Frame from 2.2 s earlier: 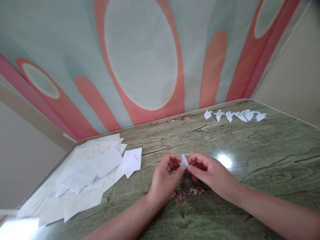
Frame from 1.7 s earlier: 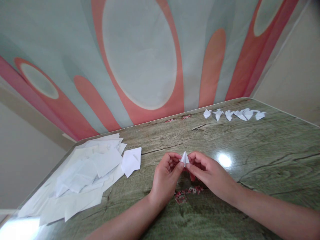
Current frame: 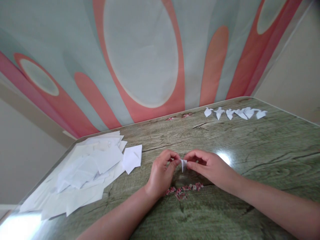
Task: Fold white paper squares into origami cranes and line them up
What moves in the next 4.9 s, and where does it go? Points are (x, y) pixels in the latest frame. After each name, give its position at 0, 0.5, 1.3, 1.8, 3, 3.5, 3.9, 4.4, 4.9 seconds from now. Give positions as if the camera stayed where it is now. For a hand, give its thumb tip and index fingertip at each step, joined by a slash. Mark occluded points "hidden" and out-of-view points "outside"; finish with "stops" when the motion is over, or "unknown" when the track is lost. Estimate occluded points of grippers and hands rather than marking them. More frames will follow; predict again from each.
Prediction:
partly folded white origami paper: (183, 164) (189, 165) (186, 165) (185, 165) (184, 156) (187, 162) (187, 167) (185, 163) (191, 167)
left hand: (179, 160)/(180, 163) (184, 164)/(184, 165) (184, 166)/(186, 167) (184, 167)/(186, 168) (176, 158)/(177, 159) (176, 159)/(180, 160) (192, 167)/(181, 150) (183, 160)/(181, 156) (187, 163)/(187, 164)
right hand: (187, 163)/(184, 162) (192, 162)/(193, 168) (191, 165)/(187, 165) (190, 167)/(186, 167) (192, 156)/(191, 157) (192, 158)/(189, 155) (189, 165)/(191, 169) (191, 159)/(191, 160) (191, 160)/(188, 159)

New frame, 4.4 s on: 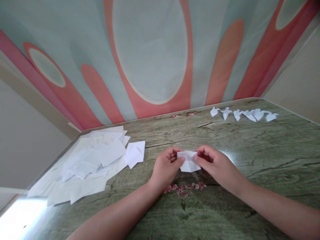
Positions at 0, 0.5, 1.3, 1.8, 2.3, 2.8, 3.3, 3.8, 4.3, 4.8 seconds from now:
partly folded white origami paper: (189, 161) (195, 166) (198, 167) (200, 170) (200, 171) (200, 172) (200, 172) (196, 166) (195, 167) (194, 169)
left hand: (187, 159)/(184, 154) (191, 161)/(191, 162) (193, 161)/(191, 165) (192, 162)/(193, 169) (191, 161)/(195, 172) (191, 163)/(193, 172) (189, 158)/(192, 171) (188, 160)/(188, 169) (191, 159)/(188, 170) (190, 161)/(187, 165)
right hand: (195, 158)/(195, 159) (195, 159)/(192, 157) (193, 158)/(192, 158) (193, 160)/(189, 159) (194, 161)/(189, 161) (193, 162)/(187, 160) (193, 163)/(188, 164) (194, 161)/(191, 164) (193, 163)/(195, 169) (194, 162)/(195, 167)

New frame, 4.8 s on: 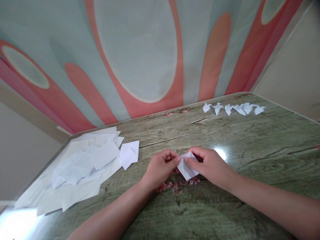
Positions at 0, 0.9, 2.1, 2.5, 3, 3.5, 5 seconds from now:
partly folded white origami paper: (187, 166) (183, 159) (182, 157) (185, 159) (187, 159) (184, 159) (183, 160)
left hand: (183, 158)/(181, 162) (191, 170)/(187, 157) (181, 159)/(179, 155) (181, 159)/(180, 155) (181, 161)/(184, 159) (177, 159)/(180, 158) (180, 161)/(182, 158)
right hand: (187, 159)/(188, 164) (187, 153)/(189, 158) (186, 158)/(184, 157) (186, 160)/(184, 157) (186, 160)/(184, 157) (186, 159)/(181, 157) (186, 161)/(183, 161)

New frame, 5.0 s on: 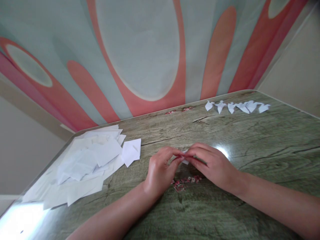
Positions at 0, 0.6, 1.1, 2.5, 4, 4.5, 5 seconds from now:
partly folded white origami paper: (185, 158) (188, 157) (190, 168) (193, 168) (193, 170) (185, 166) (181, 162)
left hand: (182, 158)/(184, 156) (182, 158)/(182, 159) (186, 157)/(184, 161) (188, 157)/(186, 161) (191, 168)/(189, 160) (184, 161)/(185, 158) (178, 158)/(183, 156)
right hand: (188, 158)/(185, 159) (189, 152)/(186, 149) (188, 157)/(187, 159) (188, 155)/(187, 158) (189, 156)/(188, 159) (189, 157)/(186, 157) (187, 155)/(186, 157)

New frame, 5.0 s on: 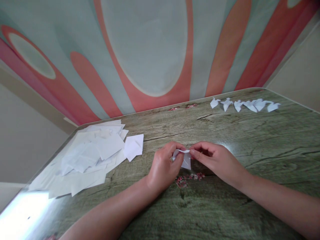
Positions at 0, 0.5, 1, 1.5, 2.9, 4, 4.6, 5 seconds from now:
partly folded white origami paper: (184, 158) (184, 157) (185, 157) (193, 160) (194, 144) (192, 145) (192, 144) (193, 142)
left hand: (181, 154)/(186, 152) (181, 153)/(185, 152) (180, 153)/(185, 153) (193, 159)/(191, 158) (193, 155)/(196, 157) (191, 155)/(192, 161) (190, 154)/(190, 158) (194, 157)/(190, 160)

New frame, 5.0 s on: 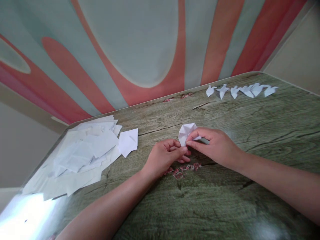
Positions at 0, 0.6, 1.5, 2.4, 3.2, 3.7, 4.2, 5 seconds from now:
partly folded white origami paper: (187, 133) (188, 133) (187, 133) (185, 138) (181, 137) (180, 137) (176, 140) (176, 140)
left hand: (189, 149)/(185, 152) (188, 148)/(187, 155) (188, 147)/(186, 151) (188, 147)/(188, 152) (183, 146)/(182, 151) (186, 146)/(185, 150) (189, 143)/(191, 147) (185, 153)/(191, 149)
right hand: (190, 142)/(189, 144) (190, 143)/(190, 145) (190, 144)/(189, 144) (189, 143)/(188, 143) (189, 140)/(186, 140) (190, 143)/(184, 137) (190, 146)/(181, 146) (188, 146)/(183, 147)

